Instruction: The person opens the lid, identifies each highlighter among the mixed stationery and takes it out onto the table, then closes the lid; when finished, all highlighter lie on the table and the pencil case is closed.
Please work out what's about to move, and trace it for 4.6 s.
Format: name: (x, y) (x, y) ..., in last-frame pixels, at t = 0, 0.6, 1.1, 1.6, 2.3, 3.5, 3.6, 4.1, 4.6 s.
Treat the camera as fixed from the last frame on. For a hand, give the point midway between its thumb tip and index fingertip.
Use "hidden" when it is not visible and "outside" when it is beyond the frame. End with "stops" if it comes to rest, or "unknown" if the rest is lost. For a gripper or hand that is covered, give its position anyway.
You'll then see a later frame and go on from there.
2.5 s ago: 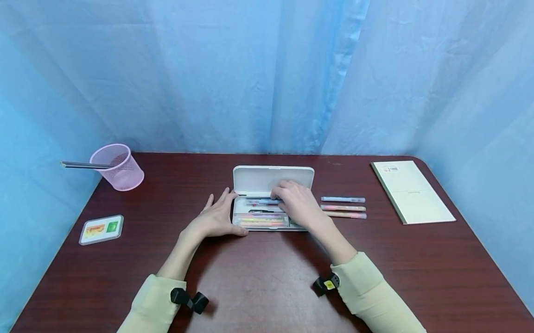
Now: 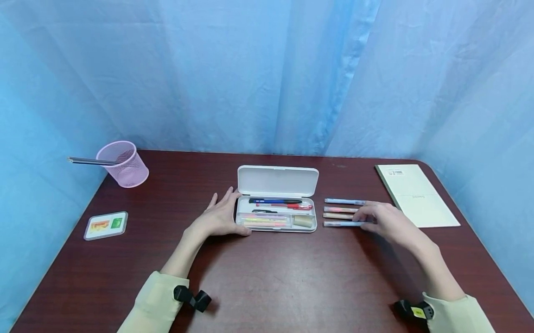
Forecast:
right hand: (360, 224) (360, 225) (360, 225) (360, 224) (361, 223) (278, 217) (275, 219) (275, 223) (275, 224)

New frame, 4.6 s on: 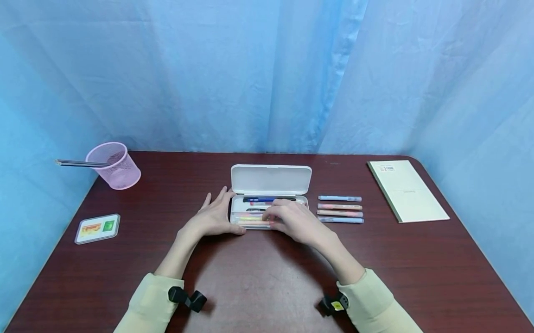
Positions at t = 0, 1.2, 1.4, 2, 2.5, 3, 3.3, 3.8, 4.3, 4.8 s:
orange highlighter: (260, 219) (309, 219) (326, 217) (339, 221) (339, 226) stops
right hand: (269, 222) (324, 221) (339, 219) (351, 222) stops

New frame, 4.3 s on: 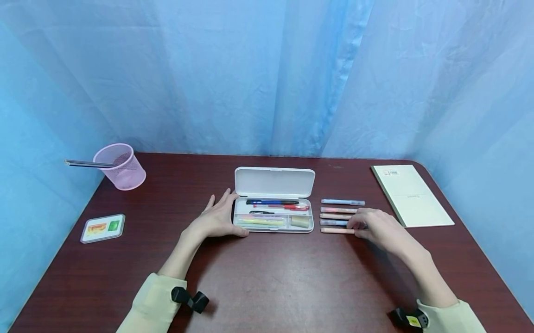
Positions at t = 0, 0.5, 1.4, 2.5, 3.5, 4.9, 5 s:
right hand: (354, 231) (353, 228) (275, 219) (273, 224) stops

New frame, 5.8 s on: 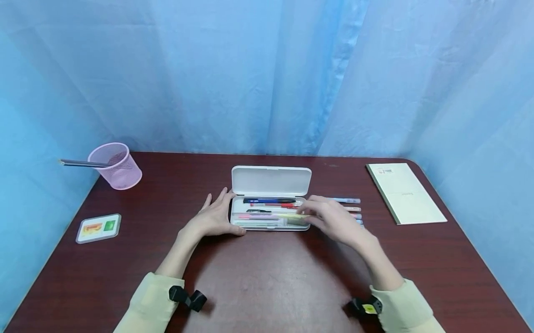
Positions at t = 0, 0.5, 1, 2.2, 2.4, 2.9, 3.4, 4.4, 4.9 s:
yellow highlighter: (293, 216) (333, 223) (337, 229) (340, 231) stops
right hand: (303, 217) (342, 223) (348, 229) (351, 232) (351, 232) (351, 232) (349, 227) (265, 222) (269, 225)

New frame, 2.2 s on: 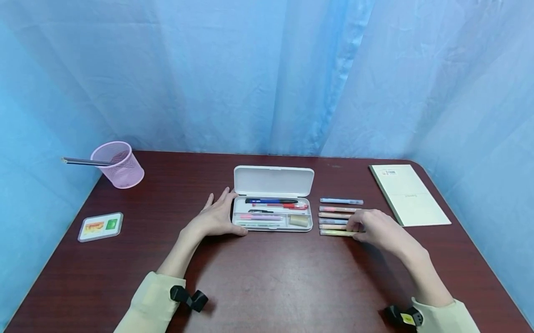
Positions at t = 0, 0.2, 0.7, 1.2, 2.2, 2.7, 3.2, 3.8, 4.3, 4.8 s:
pale green highlighter: (260, 224) (260, 224) (260, 224) (260, 224) (260, 224) (260, 224) (259, 224) (260, 224) (266, 220) (315, 221)
right hand: (353, 233) (354, 233) (354, 233) (351, 229) (267, 222) (271, 225) (274, 226) (273, 225) (279, 220) (326, 223)

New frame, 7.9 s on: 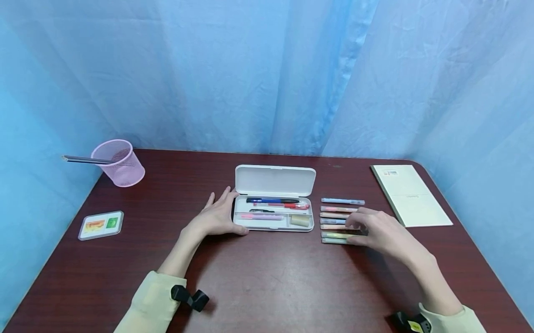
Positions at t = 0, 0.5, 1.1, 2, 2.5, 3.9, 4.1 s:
right hand: (350, 235) (290, 219) (265, 218) (272, 222) (274, 223) stops

